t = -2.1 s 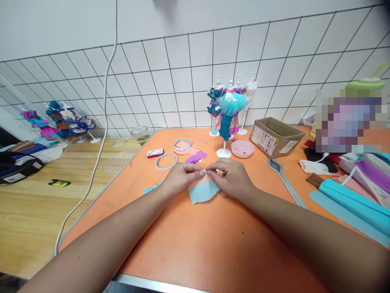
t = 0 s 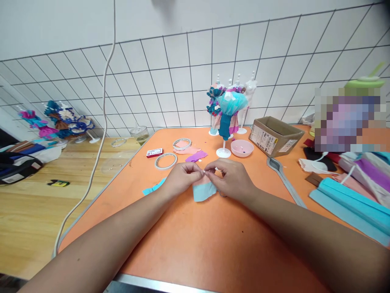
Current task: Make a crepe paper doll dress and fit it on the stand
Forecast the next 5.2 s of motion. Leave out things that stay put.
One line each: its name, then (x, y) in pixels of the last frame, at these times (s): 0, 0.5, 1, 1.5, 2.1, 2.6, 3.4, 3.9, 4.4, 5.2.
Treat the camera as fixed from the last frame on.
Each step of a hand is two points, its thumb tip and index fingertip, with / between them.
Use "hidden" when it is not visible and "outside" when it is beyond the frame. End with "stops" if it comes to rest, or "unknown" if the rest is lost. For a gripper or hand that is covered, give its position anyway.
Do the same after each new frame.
pink and light blue crepe paper panel: (204, 188) (204, 189) (206, 189) (208, 184) (210, 184) (209, 184) (211, 183) (214, 189) (217, 195) (211, 196)
left hand: (204, 174)/(201, 178) (206, 175)/(203, 179) (208, 174)/(203, 179) (208, 171)/(205, 176) (209, 172)/(209, 175) (208, 172)/(209, 175) (207, 171)/(212, 164) (210, 176)/(217, 170) (215, 180)/(224, 172) (216, 177)/(221, 174)
right hand: (210, 173)/(207, 173) (210, 174)/(208, 176) (210, 172)/(209, 172) (218, 161)/(222, 162) unknown

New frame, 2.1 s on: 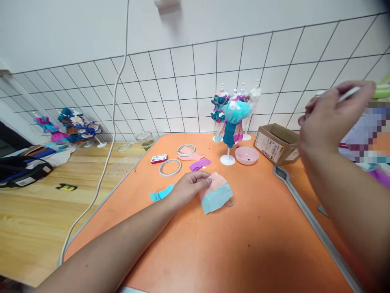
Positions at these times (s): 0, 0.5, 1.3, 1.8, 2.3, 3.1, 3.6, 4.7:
pink and light blue crepe paper panel: (215, 193) (214, 193) (216, 193) (219, 199) (222, 206) (216, 205) (217, 199) (219, 207)
left hand: (214, 181)/(214, 183) (213, 181)/(213, 184) (212, 180)/(217, 172) (215, 186)/(222, 179) (220, 190)/(229, 181) (221, 187)/(226, 183) (219, 184)/(217, 184) (225, 192)/(219, 185)

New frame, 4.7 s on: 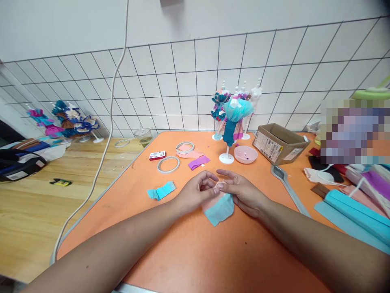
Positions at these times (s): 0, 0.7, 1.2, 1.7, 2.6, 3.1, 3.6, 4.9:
pink and light blue crepe paper panel: (218, 205) (219, 199) (213, 208) (206, 207) (211, 202) (211, 207) (214, 194) (218, 230)
left hand: (224, 189)/(218, 183) (218, 185)/(214, 182) (219, 190)/(216, 187) (220, 190)/(218, 189) (217, 189)/(213, 172) (216, 195)/(213, 176) (215, 184)/(211, 171) (218, 190)/(214, 195)
right hand: (218, 184)/(218, 171) (223, 181)/(219, 166) (218, 189)/(217, 187) (221, 189)/(218, 190) (224, 186)/(223, 183) (225, 190)/(216, 187) (223, 187)/(220, 168) (219, 207)/(212, 179)

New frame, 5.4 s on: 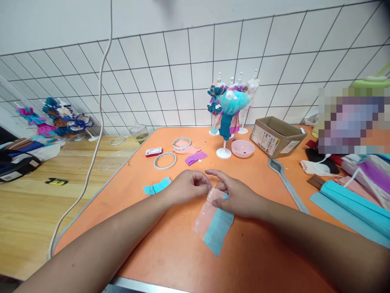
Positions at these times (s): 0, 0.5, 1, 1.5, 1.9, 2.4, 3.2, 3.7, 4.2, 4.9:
pink and light blue crepe paper panel: (214, 222) (215, 220) (223, 208) (219, 209) (218, 207) (218, 209) (215, 200) (219, 185) (208, 189) (205, 199)
left hand: (210, 189)/(210, 191) (213, 190)/(212, 190) (212, 182)/(210, 185) (213, 183)/(211, 187) (213, 183)/(210, 186) (212, 183)/(211, 185) (213, 184)/(211, 187) (213, 183)/(214, 185) (205, 184)/(202, 186) (201, 190)/(200, 186)
right hand: (217, 203)/(207, 173) (216, 201)/(208, 171) (220, 174)/(216, 171) (218, 183)/(213, 180) (229, 184)/(218, 187) (223, 185)/(210, 182) (217, 183)/(214, 185) (227, 166)/(224, 169) (224, 173)/(219, 172) (227, 179)/(224, 180)

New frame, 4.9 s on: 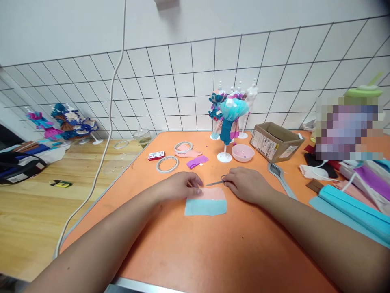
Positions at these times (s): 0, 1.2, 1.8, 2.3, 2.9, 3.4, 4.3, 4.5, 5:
pink and light blue crepe paper panel: (206, 202) (206, 204) (206, 204) (206, 204) (202, 184) (208, 185) (204, 193) stops
small metal scissors: (219, 182) (228, 177) (227, 177) (227, 177) (228, 176) (234, 168) (212, 189) (209, 208) (202, 217)
purple crepe paper strip: (197, 162) (197, 162) (197, 162) (197, 162) (197, 162) (197, 162) (200, 158) (199, 165) (194, 171)
small turquoise crepe paper piece: hidden (171, 181) (185, 176) (185, 176) (185, 162) (179, 164) stops
thin white tape roll: (168, 164) (168, 164) (170, 162) (181, 175) (180, 162) (173, 169) stops
left hand: (203, 193)/(202, 189) (165, 187)/(163, 181) (171, 168)/(169, 165) (177, 181)/(174, 183) (189, 183)/(190, 183) (198, 195)/(201, 185) (195, 166)/(195, 157) (193, 168)/(195, 168) (193, 170)/(194, 161)
right hand: (228, 182)/(225, 184) (237, 174)/(233, 176) (234, 178)/(230, 179) (233, 177)/(230, 178) (233, 174)/(234, 178) (238, 170)/(237, 174) (224, 189)/(220, 195) (216, 202)/(217, 205) (226, 226)/(218, 226)

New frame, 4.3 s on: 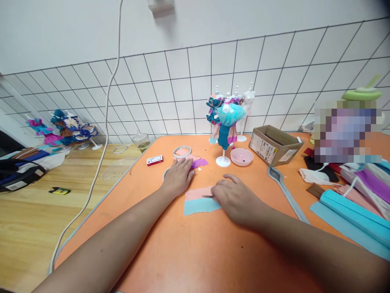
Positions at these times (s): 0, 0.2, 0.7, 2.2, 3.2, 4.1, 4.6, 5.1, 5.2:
small metal scissors: (211, 196) (209, 216) (201, 224) (204, 231) (235, 171) (213, 208) (216, 210) (217, 207) (217, 207)
purple crepe paper strip: (199, 163) (199, 170) (193, 177) (194, 177) (209, 189) (192, 176) (204, 185) stops
left hand: (194, 172)/(194, 162) (192, 173)/(194, 173) (192, 176)/(193, 166) (190, 176)/(192, 170) (209, 191)/(205, 195) (200, 184)/(196, 181) (204, 192)/(207, 187) (206, 190)/(208, 184) (205, 188)/(208, 183)
right hand: (224, 196)/(219, 201) (215, 210)/(216, 213) (226, 235)/(217, 235) (210, 241)/(204, 237) (224, 180)/(230, 177) (206, 217)/(197, 206) (207, 220)/(206, 220) (209, 216)/(204, 209) (208, 215)/(205, 212)

